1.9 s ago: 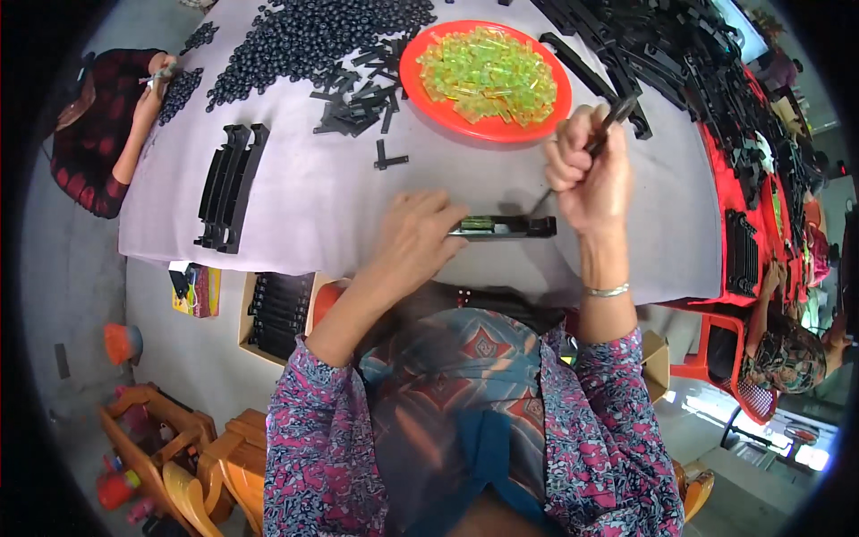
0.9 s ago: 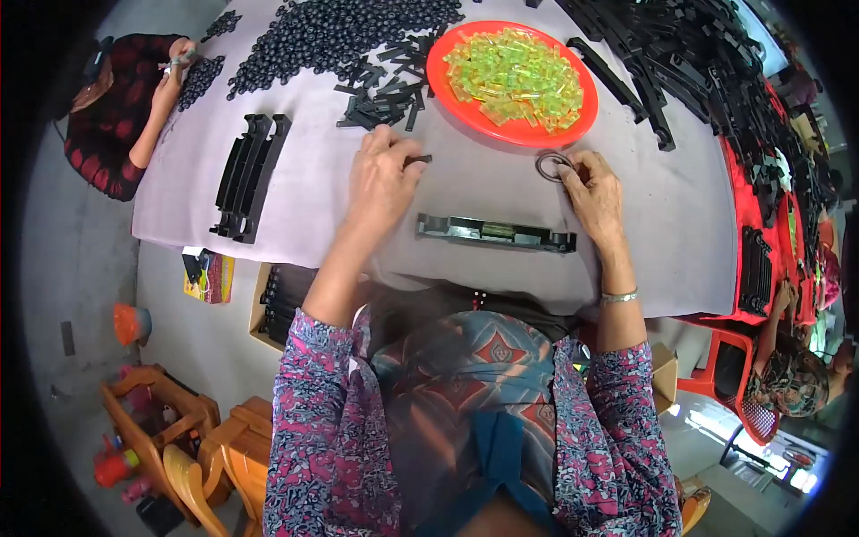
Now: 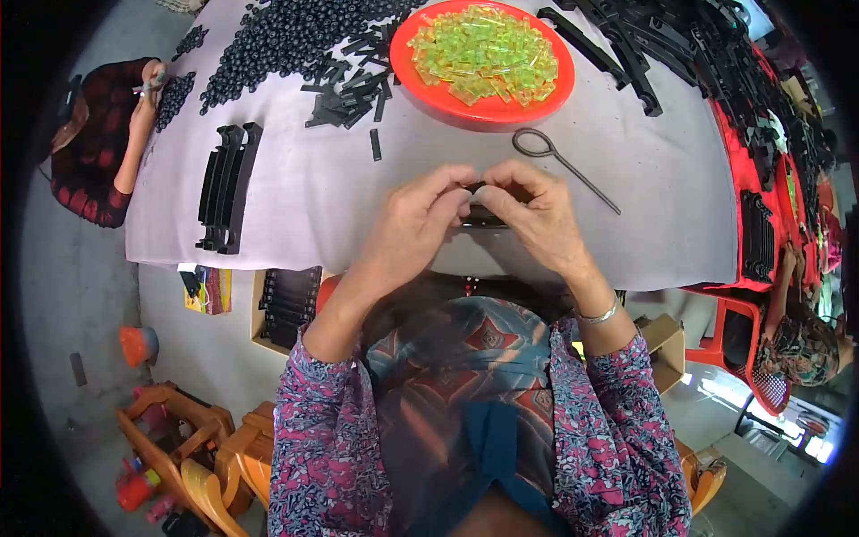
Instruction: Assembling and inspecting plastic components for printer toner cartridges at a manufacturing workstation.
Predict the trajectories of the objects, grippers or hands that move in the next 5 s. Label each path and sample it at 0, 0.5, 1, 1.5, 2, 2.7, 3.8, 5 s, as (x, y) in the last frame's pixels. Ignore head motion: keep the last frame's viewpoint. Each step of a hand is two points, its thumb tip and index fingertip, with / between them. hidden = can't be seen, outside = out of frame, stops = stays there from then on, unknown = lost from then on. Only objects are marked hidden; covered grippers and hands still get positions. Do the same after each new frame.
small flat black plastic strip: (475, 187) (476, 185) (477, 185) (481, 197) (494, 212) stops
left hand: (460, 192)/(468, 182) (454, 193)/(466, 184) (457, 195)/(463, 183) (474, 221)/(471, 188) (465, 237)/(462, 206) (473, 244)/(468, 211) (466, 244)/(466, 210) (460, 244)/(478, 224)
right hand: (484, 189)/(485, 188) (493, 183)/(493, 186) (490, 193)/(489, 185) (500, 188)/(502, 187) (513, 205)/(516, 202) (509, 211)/(514, 210) (516, 209)/(524, 212) (513, 209)/(522, 207)

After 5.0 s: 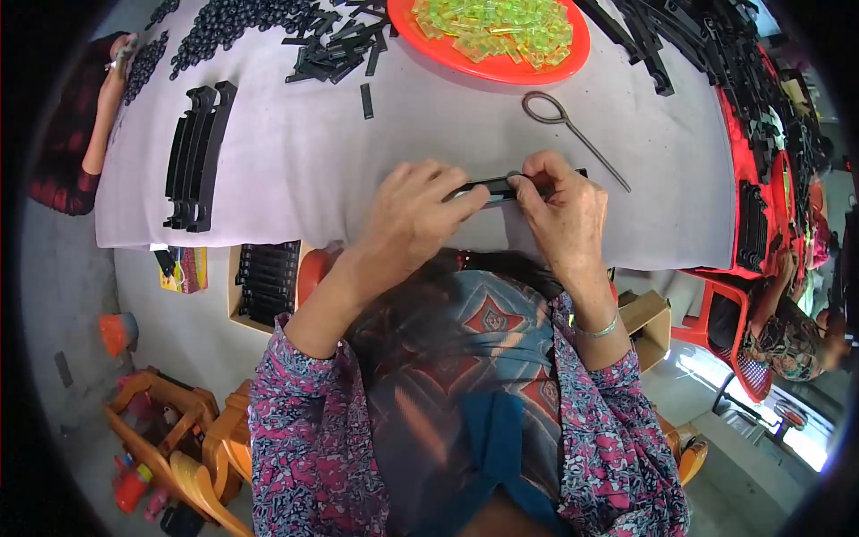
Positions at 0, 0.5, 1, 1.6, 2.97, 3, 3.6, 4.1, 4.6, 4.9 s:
left hand: (459, 214)/(481, 193) (458, 215)/(483, 193) (459, 212)/(474, 194) (459, 215)/(474, 195) (486, 205)/(504, 189) (486, 206)/(504, 191) (482, 217)/(500, 191) (486, 220)/(499, 191) (484, 217)/(500, 190) (483, 210)/(504, 192)
right hand: (519, 178)/(529, 176) (519, 183)/(526, 173) (497, 208)/(496, 194) (498, 211)/(495, 199) (576, 132)/(580, 128) (577, 132)/(580, 129) (579, 130)/(587, 127) (564, 129)/(574, 124) (581, 138)/(590, 134) (580, 134)/(587, 119)

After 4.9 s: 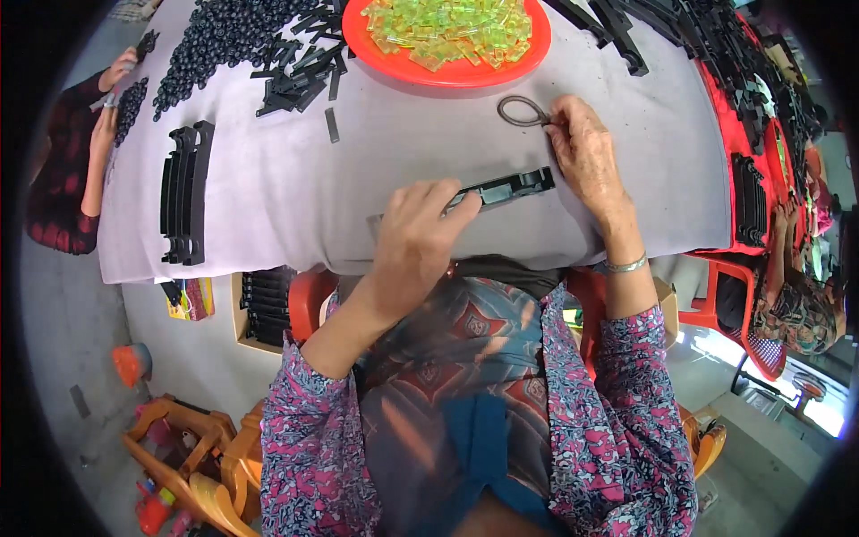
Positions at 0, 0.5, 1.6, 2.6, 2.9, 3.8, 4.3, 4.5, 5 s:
metal rod tool with loop handle: (556, 125) (552, 128) (617, 154) (521, 185) (465, 178) (531, 143) (539, 140) (554, 145) (552, 142)
right hand: (552, 128)/(556, 112) (540, 129)/(545, 106) (707, 107)/(641, 160) (497, 144)/(515, 182) (451, 147)/(467, 173) (550, 81)/(550, 147) (561, 88)/(551, 145) (581, 93)/(565, 147) (576, 94)/(563, 145)

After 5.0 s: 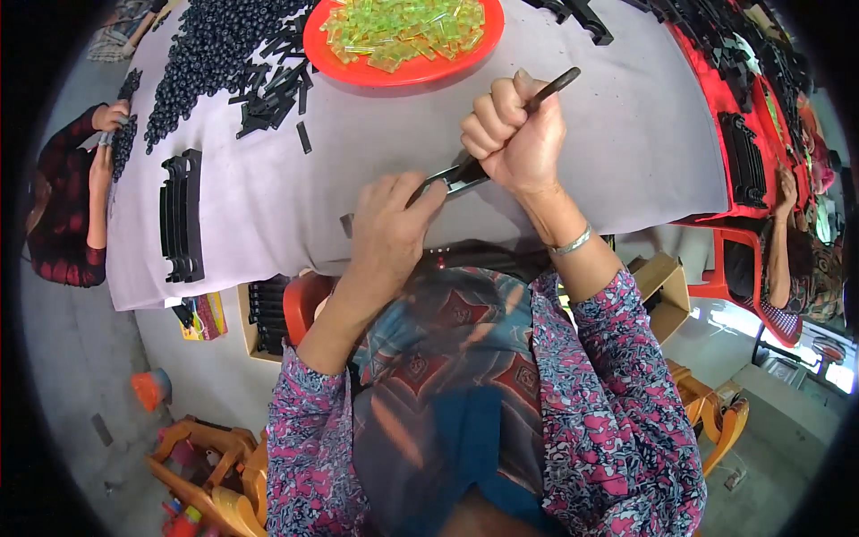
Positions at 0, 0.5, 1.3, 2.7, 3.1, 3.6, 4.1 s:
long black plastic housing: (436, 184) (437, 186) (435, 188) (423, 199) stops
metal rod tool with loop handle: (510, 121) (516, 122) (561, 113) (575, 177) (559, 159) (530, 157) (528, 156)
left hand: (429, 207)/(440, 185) (431, 205)/(440, 186) (421, 206)/(427, 169) (404, 219)/(410, 178) (418, 219)/(423, 180) (421, 220)/(429, 203) (422, 219)/(433, 203)
right hand: (525, 69)/(521, 122) (537, 68)/(524, 119) (553, 56)/(555, 106) (593, 138)/(573, 170) (621, 102)/(593, 163) (580, 96)/(561, 158) (568, 91)/(553, 157)

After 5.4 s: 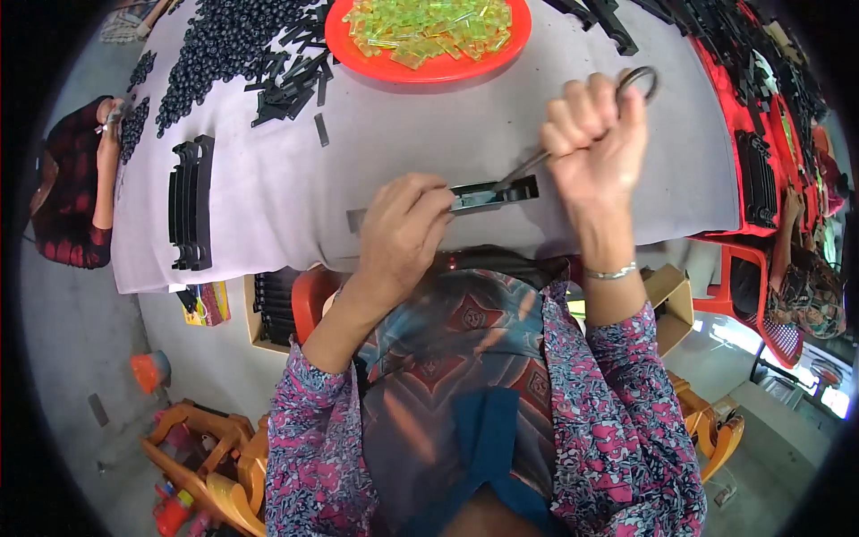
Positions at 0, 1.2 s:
metal rod tool with loop handle: (580, 130) (535, 128)
left hand: (444, 217)/(449, 195) (414, 224)/(405, 195)
right hand: (620, 76)/(604, 123) (485, 189)/(493, 167)

